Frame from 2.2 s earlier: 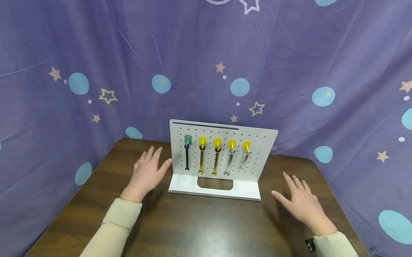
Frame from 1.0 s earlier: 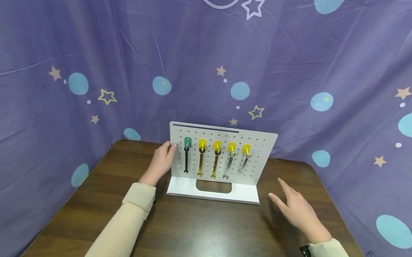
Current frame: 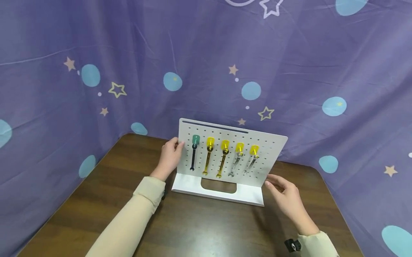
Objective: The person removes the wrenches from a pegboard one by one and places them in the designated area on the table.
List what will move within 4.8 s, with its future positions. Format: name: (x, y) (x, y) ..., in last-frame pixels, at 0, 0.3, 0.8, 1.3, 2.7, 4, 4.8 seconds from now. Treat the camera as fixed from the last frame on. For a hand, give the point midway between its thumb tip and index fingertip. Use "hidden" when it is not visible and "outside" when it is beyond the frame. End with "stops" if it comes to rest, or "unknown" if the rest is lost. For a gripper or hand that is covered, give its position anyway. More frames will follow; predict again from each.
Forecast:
small silver wrench: (251, 163) (251, 163) (251, 163) (251, 166) (252, 174) (253, 172) (258, 179)
right hand: (262, 179) (258, 175) (252, 170) (247, 164) (248, 167) (249, 166) (254, 172)

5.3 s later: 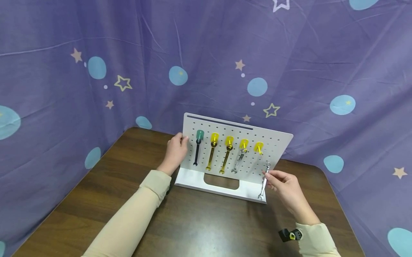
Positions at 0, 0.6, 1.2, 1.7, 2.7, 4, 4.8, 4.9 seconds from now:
small silver wrench: (265, 181) (270, 188) (275, 197) (276, 200) (280, 210) (281, 212) stops
right hand: (260, 174) (265, 181) (269, 188) (271, 192) (274, 202) (275, 205) stops

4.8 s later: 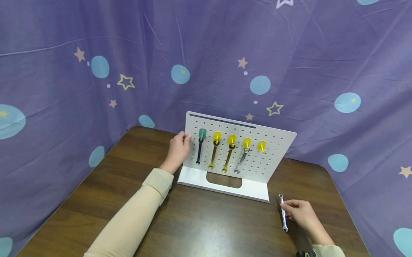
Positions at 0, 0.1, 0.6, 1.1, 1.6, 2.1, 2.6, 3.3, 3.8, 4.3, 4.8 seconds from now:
right hand: (277, 206) (277, 206) (276, 207) (278, 209) (279, 210) (280, 203) (277, 197) (271, 190) (267, 187) (263, 186) (261, 184)

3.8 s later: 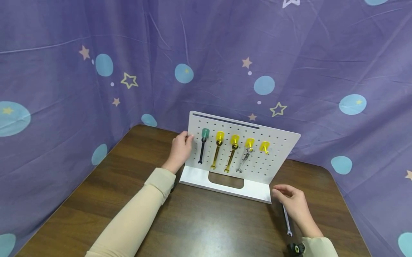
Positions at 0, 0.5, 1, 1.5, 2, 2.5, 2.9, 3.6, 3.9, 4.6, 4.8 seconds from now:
right hand: (269, 188) (266, 187) (263, 185) (261, 183) (259, 181) (257, 179) (255, 177) (251, 174) (250, 173) (249, 170) (248, 170)

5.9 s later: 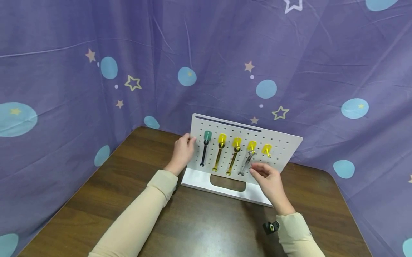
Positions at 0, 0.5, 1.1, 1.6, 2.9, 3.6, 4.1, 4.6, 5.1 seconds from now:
large silver wrench: (247, 163) (247, 163) (246, 163) (246, 164) (247, 176) (247, 176) (247, 175) (250, 175) (252, 178)

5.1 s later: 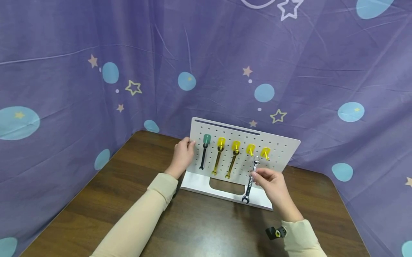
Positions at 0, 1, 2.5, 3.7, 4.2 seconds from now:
large silver wrench: (251, 180) (262, 187) (269, 194) (276, 199) (279, 202)
right hand: (247, 172) (257, 180) (265, 186) (272, 191) (275, 193)

